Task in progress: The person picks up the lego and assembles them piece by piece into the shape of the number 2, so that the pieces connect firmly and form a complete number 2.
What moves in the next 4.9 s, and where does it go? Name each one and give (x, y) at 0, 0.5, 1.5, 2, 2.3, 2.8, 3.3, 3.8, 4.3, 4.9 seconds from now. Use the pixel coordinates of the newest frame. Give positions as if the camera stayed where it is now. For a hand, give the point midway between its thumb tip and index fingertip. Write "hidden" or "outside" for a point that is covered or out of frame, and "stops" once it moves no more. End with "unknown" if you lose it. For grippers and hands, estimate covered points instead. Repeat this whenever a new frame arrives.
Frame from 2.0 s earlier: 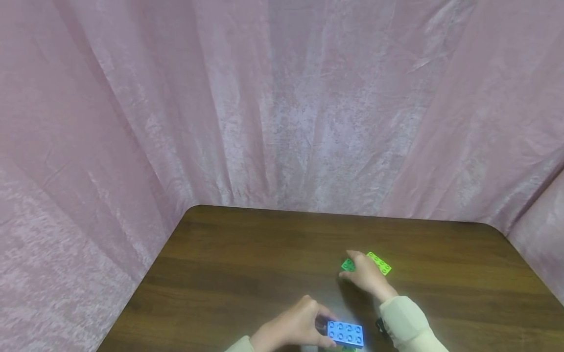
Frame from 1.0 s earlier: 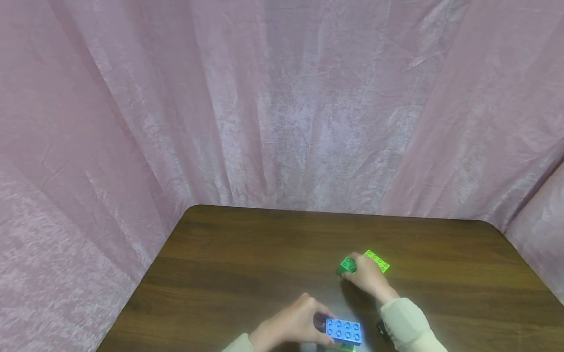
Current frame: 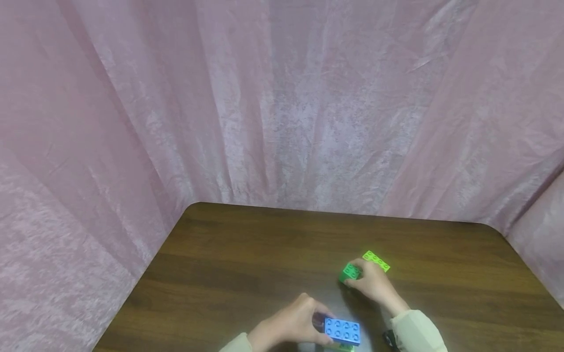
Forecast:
green square lego brick: (350, 274) (352, 280) (357, 295) (354, 303) (355, 309) (354, 315) (355, 318) stops
right hand: (344, 273) (345, 279) (349, 296) (345, 302) (345, 307) (344, 312) (345, 316) stops

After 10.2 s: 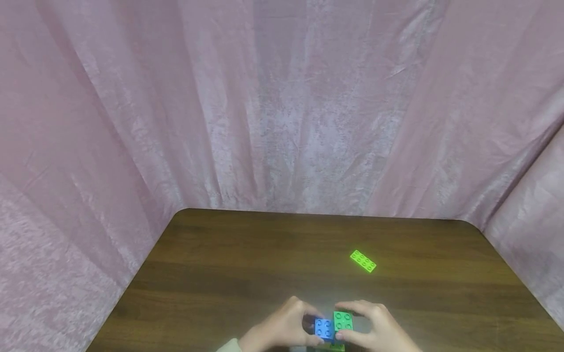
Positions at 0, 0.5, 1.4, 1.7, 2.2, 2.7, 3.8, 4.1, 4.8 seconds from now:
right hand: (333, 319) (347, 292) (359, 270) (360, 266) (364, 261) (366, 258) (363, 265) stops

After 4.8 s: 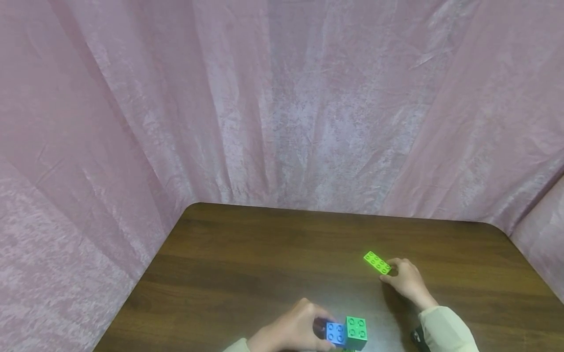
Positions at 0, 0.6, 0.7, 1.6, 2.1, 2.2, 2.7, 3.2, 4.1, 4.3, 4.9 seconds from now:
lime green flat lego plate: (377, 263) (377, 262) (377, 262) (380, 256) (377, 257) (376, 259) (368, 260) (358, 272) (349, 296) (349, 297) (351, 301)
right hand: (382, 269) (381, 269) (381, 269) (384, 263) (384, 264) (382, 265) (373, 266) (364, 276) (355, 301) (355, 301) (357, 305)

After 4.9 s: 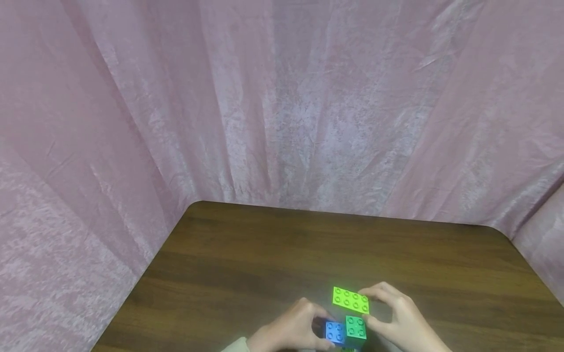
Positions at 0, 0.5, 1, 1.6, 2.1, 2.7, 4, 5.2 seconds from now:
green square lego brick: (356, 330) (356, 335) (354, 339) stops
lime green flat lego plate: (351, 300) (349, 311) (347, 317) (347, 318) (347, 320) stops
right hand: (357, 305) (355, 316) (354, 322) (354, 323) (354, 326) stops

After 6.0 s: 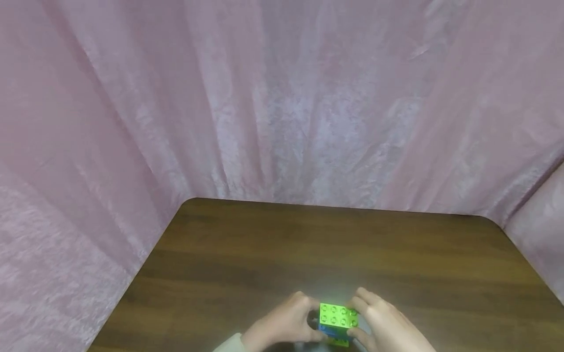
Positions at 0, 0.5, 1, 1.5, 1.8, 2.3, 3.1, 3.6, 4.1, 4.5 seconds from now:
green square lego brick: (343, 333) (342, 332) (342, 333) (343, 332) (342, 330) (340, 318) (342, 295) (347, 286) stops
lime green flat lego plate: (338, 316) (338, 316) (338, 316) (340, 315) (338, 312) (335, 302) (337, 273) (341, 264) (342, 266) (340, 268)
blue, yellow and lime lego stack: (330, 332) (328, 331) (329, 331) (330, 330) (329, 329) (327, 319) (327, 299) (331, 295) (333, 299) (332, 301)
left hand: (325, 329) (327, 332) (326, 334) (325, 332) (324, 330) (323, 319) (321, 293) (320, 297) (323, 305) (323, 310)
right hand: (344, 321) (342, 324) (345, 326) (340, 319) (340, 314) (336, 304) (342, 276) (347, 267) stops

